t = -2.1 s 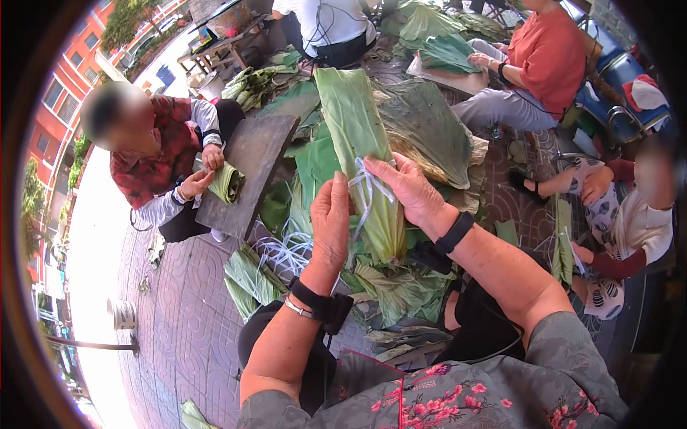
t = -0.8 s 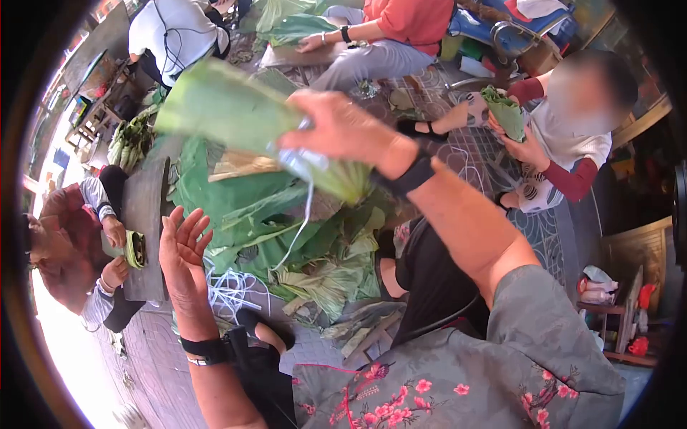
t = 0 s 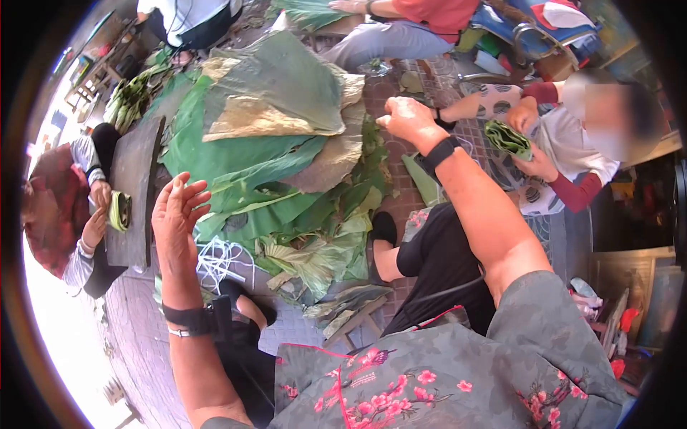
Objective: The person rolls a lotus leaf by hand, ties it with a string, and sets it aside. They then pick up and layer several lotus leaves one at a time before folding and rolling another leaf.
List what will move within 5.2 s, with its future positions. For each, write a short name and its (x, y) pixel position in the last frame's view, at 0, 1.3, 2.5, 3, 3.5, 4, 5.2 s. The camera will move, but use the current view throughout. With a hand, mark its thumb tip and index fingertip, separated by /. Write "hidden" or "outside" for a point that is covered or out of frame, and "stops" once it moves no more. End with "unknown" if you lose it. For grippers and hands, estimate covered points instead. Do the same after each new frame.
layered bunch of green and dried lotus leaves: (274, 91) (257, 92) (247, 108) (224, 159) (223, 175) (186, 188) (176, 189)
left hand: (179, 181)/(190, 174) (247, 191)/(255, 194) (220, 161)/(245, 145) (191, 200)/(191, 195) (209, 215)/(208, 208) (212, 225)/(213, 215) (192, 220)/(200, 208)
right hand: (381, 119)/(390, 113) (301, 69)/(293, 75) (255, 182)/(240, 161) (223, 180)/(216, 153) (253, 112)/(266, 101) (224, 212)/(214, 204) (202, 189)/(194, 178)

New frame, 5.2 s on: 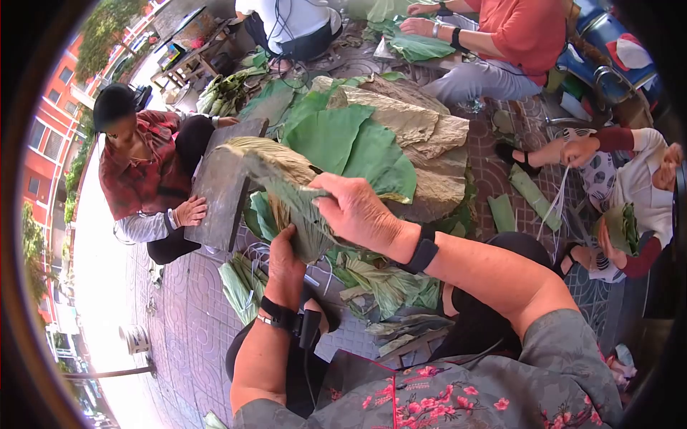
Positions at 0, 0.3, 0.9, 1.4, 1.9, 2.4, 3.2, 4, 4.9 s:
layered bunch of green and dried lotus leaves: (284, 193) (322, 182) (302, 171) (293, 140) (294, 170) (276, 180) (283, 213) (267, 230) (200, 185)
dark grey-green lotus leaf: hidden hidden hidden hidden hidden hidden (378, 104) (320, 231) (182, 173)
left hand: (293, 224)/(301, 214) (292, 224)/(298, 217) (276, 210)/(284, 200) (247, 169)/(255, 154) (243, 204)/(246, 198) (220, 217)/(225, 203) (232, 235)/(238, 222) (235, 226)/(247, 217) (170, 234)/(175, 220)
right hand: (321, 202)/(314, 190) (369, 142)/(365, 134) (344, 180)/(334, 121) (361, 128)/(356, 101) (436, 140)/(452, 123) (358, 144)/(367, 139) (421, 68)/(418, 57) (312, 155)/(304, 136) (318, 115)/(312, 92)

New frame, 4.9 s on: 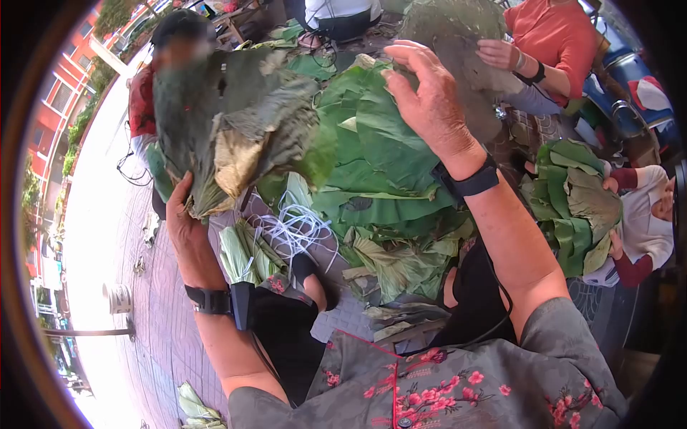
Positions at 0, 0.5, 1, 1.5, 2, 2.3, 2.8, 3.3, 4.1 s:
layered bunch of green and dried lotus leaves: (231, 129) (221, 129) (245, 129) (254, 133) (269, 120) (258, 131) (268, 132) (312, 133) (341, 189)
dark grey-green lotus leaf: (215, 113) (202, 118) (229, 117) (238, 120) (248, 101) (245, 113) (252, 104) (308, 101) hidden
dried brown lotus leaf: hidden (431, 97) (435, 94) (435, 92) (429, 103) (425, 106) (423, 105) (436, 80) (347, 176)
left hand: (188, 175)/(194, 162) (184, 173)/(190, 162) (204, 164)/(211, 155) (212, 164)/(217, 154) (212, 160)/(220, 145) (214, 163)/(220, 149) (213, 160)/(224, 146) (234, 157)/(260, 139) (302, 179)/(317, 181)
right hand: (392, 74)/(392, 52) (459, 127)/(465, 118) (437, 142)/(447, 128) (439, 124)/(443, 116) (424, 142)/(425, 136) (400, 137)/(418, 104) (399, 150)/(399, 122) (445, 86)/(441, 82) (421, 182)/(396, 194)

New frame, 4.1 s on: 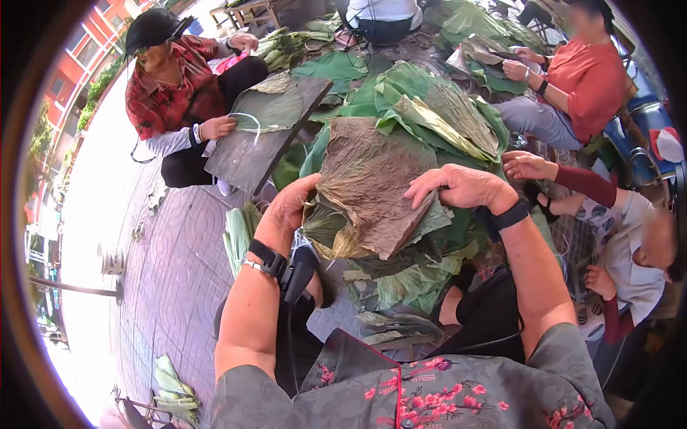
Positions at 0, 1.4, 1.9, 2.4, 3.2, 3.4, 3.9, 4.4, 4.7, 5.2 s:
layered bunch of green and dried lotus leaves: (365, 193) (284, 135) (293, 114) (367, 154) (355, 149) (335, 141) (309, 135) (301, 138) stops
dried brown lotus leaf: (374, 182) (306, 132) (301, 117) (385, 152) (397, 170) (400, 175) (367, 158) (364, 157) (367, 161) (370, 154)
dried tan lotus leaf: (462, 116) (467, 114) (467, 110) (491, 87) (387, 139) (351, 133) (321, 122) (313, 124) stops
large lotus leaf with pale green underside: hidden (475, 135) (475, 135) (475, 135) (475, 135) (475, 135) (453, 131) (444, 124) (439, 125) (463, 70)
left hand: (326, 177)/(341, 181) (236, 150)/(252, 147) (225, 143)/(252, 128) (334, 167)/(327, 151) (329, 168)/(328, 158) (299, 155)/(296, 141) (269, 150)/(282, 144) (265, 149)/(278, 144) stops
right hand: (443, 200)/(418, 208) (485, 151)/(488, 139) (492, 138)/(492, 136) (505, 90)/(504, 88) (370, 178)/(370, 171) (472, 134)/(468, 121) (490, 157)/(486, 154) (470, 143)/(470, 141) (472, 147)/(472, 142) (496, 92)/(492, 90)

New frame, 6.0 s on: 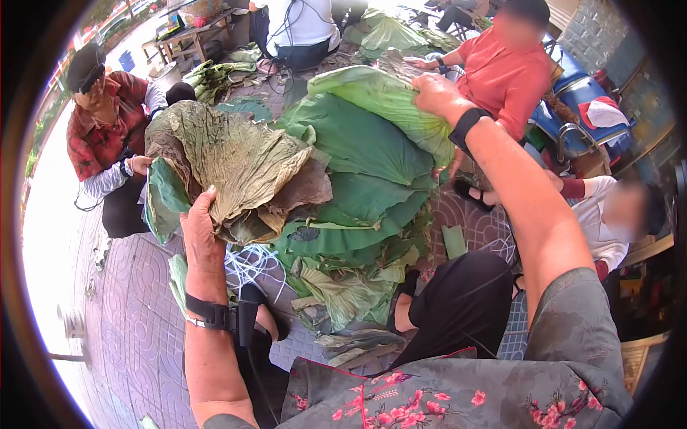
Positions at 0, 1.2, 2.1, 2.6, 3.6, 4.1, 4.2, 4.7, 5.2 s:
layered bunch of green and dried lotus leaves: (236, 169) (179, 119) (306, 175) (301, 170) (313, 197) (314, 220) (313, 222) (283, 230) (275, 231)
dried brown lotus leaf: (301, 190) (246, 78) (344, 153) hidden hidden hidden hidden hidden hidden
dried tan lotus leaf: (245, 161) (195, 86) (296, 170) (280, 181) (303, 198) (304, 213) (303, 214) hidden hidden
large lotus leaf with pale green underside: (386, 102) (315, 173) hidden hidden hidden hidden hidden hidden hidden
left hand: (209, 187)/(213, 179) (157, 157)/(168, 141) (300, 205)/(303, 199) (308, 215)/(318, 212) (287, 237)/(323, 242) (272, 270)/(287, 263) (271, 270)/(286, 260) (266, 267)/(281, 247) (298, 262)/(272, 246)
right hand: (416, 99)/(416, 91) (334, 230)/(342, 215) (364, 179)/(367, 189) (333, 187)/(343, 170) (348, 214)/(357, 198) (355, 229)/(359, 220) (354, 228)/(359, 221) (352, 255)/(334, 228) (335, 281)/(318, 249)

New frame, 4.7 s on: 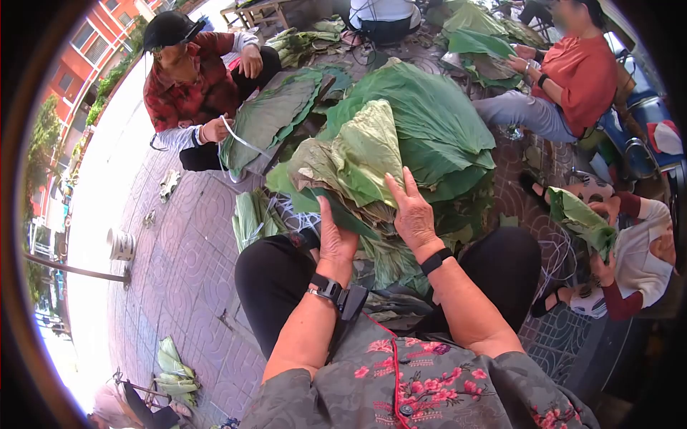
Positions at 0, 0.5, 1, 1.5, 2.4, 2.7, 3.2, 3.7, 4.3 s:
layered bunch of green and dried lotus leaves: (343, 169) (337, 170) (360, 162) (390, 156) (372, 140) (362, 142) (365, 140) (359, 131) (398, 169)
left hand: (321, 197)/(340, 185) (352, 201)/(332, 185) (359, 204)/(347, 183) (384, 219)/(391, 177) (384, 157)/(366, 138) (372, 160)/(363, 144) (370, 152)/(368, 140) (361, 145)/(365, 134) (392, 160)/(402, 162)
right hand: (402, 205)/(389, 175) (382, 225)/(371, 191) (393, 188)/(397, 167) (398, 180)/(405, 161) (389, 182)/(403, 145) (386, 191)/(392, 144) (388, 189)/(399, 139) (375, 192)/(381, 145) (399, 134)/(400, 129)

